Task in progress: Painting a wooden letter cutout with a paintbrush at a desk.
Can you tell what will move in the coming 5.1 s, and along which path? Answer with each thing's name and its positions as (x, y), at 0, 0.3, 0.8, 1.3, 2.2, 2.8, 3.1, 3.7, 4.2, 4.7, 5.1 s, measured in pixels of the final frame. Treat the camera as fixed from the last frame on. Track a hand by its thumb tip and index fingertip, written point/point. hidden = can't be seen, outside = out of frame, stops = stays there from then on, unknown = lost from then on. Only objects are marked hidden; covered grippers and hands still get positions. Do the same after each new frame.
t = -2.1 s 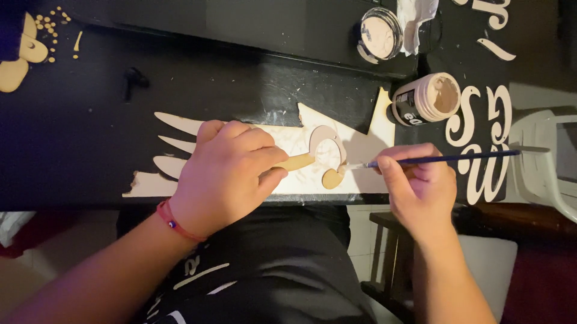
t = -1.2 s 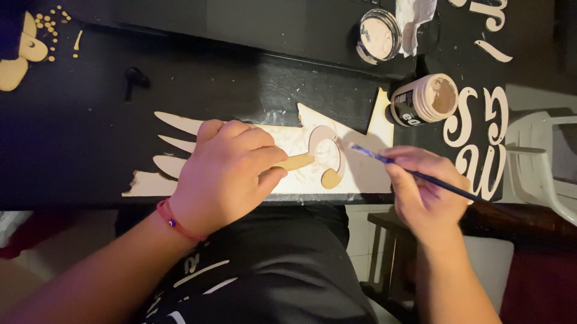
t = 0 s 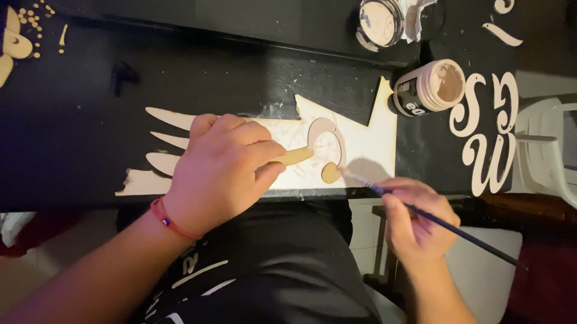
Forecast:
dark-handled paintbrush: (427, 216) (415, 220) (422, 190) (379, 242) (399, 244) (397, 242) (406, 238) (392, 237) (412, 185) (414, 181) (422, 179)
right hand: (384, 197)/(392, 197) (376, 198)/(380, 201) (385, 174)/(388, 180) (352, 221)/(365, 221) (364, 217)/(372, 220) (365, 213)/(370, 214) (369, 209)/(376, 212) (357, 208)/(360, 212) (370, 171)/(376, 178) (376, 168)/(383, 173) (383, 166)/(388, 173)

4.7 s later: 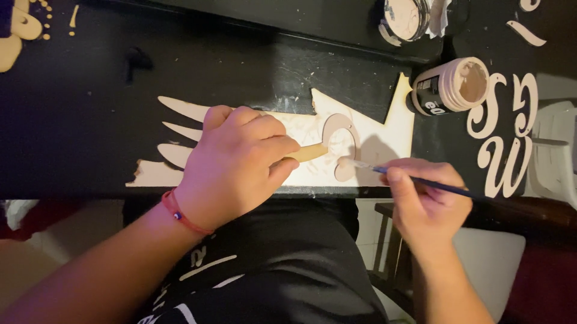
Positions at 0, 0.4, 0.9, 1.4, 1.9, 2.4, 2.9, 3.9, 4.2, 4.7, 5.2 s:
dark-handled paintbrush: (434, 184) (442, 183) (453, 196) (446, 197) (554, 188) (572, 103) (559, 97) (421, 160) (437, 159) (444, 166) (437, 176)
hook-shaped wooden script letter: (325, 147) (327, 147) (326, 148) (326, 147) (330, 148) (343, 148) (343, 144) (341, 149) (342, 147) (340, 144) (337, 142)
left hand: (291, 156)/(289, 161) (292, 157)/(289, 162) (292, 159)/(289, 163) (292, 158)/(291, 161) (291, 172)/(299, 151) (286, 155)/(289, 159) (284, 155)/(288, 156) (279, 153)/(276, 169) (287, 152)/(282, 165) (287, 151)/(283, 175) (278, 147)/(277, 174)
right hand: (395, 169)/(401, 175) (401, 167)/(406, 175) (413, 173)/(414, 183) (399, 180)/(404, 186) (554, 182)/(554, 183) (527, 85)/(523, 90) (515, 79)/(512, 87) (383, 157)/(387, 158) (386, 150)/(390, 152) (390, 154)/(394, 158) (395, 158)/(401, 163)

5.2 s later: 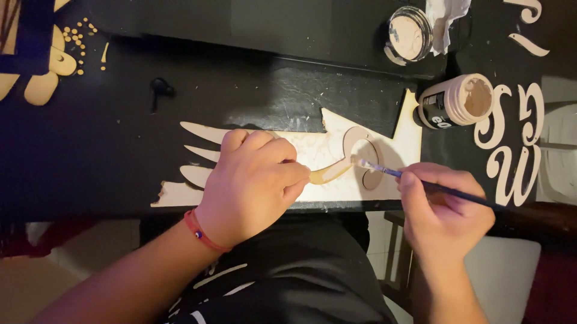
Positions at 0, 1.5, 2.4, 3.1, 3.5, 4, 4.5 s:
dark-handled paintbrush: (445, 190) (455, 220) (475, 211) (497, 259) (474, 234) (441, 232) (453, 234)
hook-shaped wooden script letter: (347, 159) (348, 159) (348, 159) (357, 169) (367, 164) stops
left hand: (292, 166)/(291, 191) (290, 166)/(291, 192) (292, 172)/(294, 186) (309, 186)/(303, 199) (332, 205)/(326, 219) (342, 194)/(329, 215) (341, 195)/(329, 214)
right hand: (404, 173)/(410, 178) (396, 190)/(404, 196) (447, 190)/(447, 194) (480, 245)/(469, 235) (435, 218)/(442, 217) (402, 208)/(402, 207) (410, 214)/(411, 212)

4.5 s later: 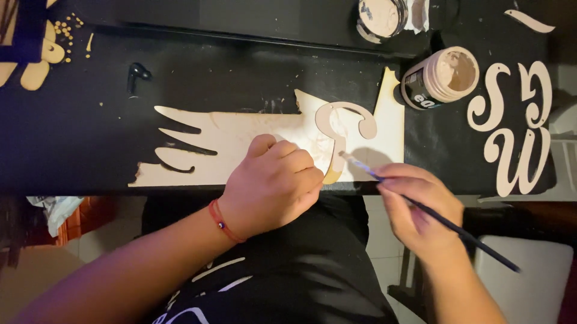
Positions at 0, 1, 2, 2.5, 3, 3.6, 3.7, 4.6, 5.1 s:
dark-handled paintbrush: (426, 210) (431, 176) (412, 209) (412, 183) (385, 251) (401, 259) (399, 252) (372, 253) (367, 262)
left hand: (312, 173)/(299, 191) (313, 170)/(294, 192) (306, 173)/(293, 192) (302, 175)/(292, 195) (298, 180)/(288, 198) (291, 186)/(280, 201) stops
right hand: (384, 191)/(384, 188) (389, 177)/(392, 176) (368, 189)/(371, 186) (380, 181)/(382, 181) (346, 215)/(352, 217) (358, 226)/(364, 228) (362, 221)/(368, 224) (350, 230)/(354, 228) (343, 232)/(345, 232)

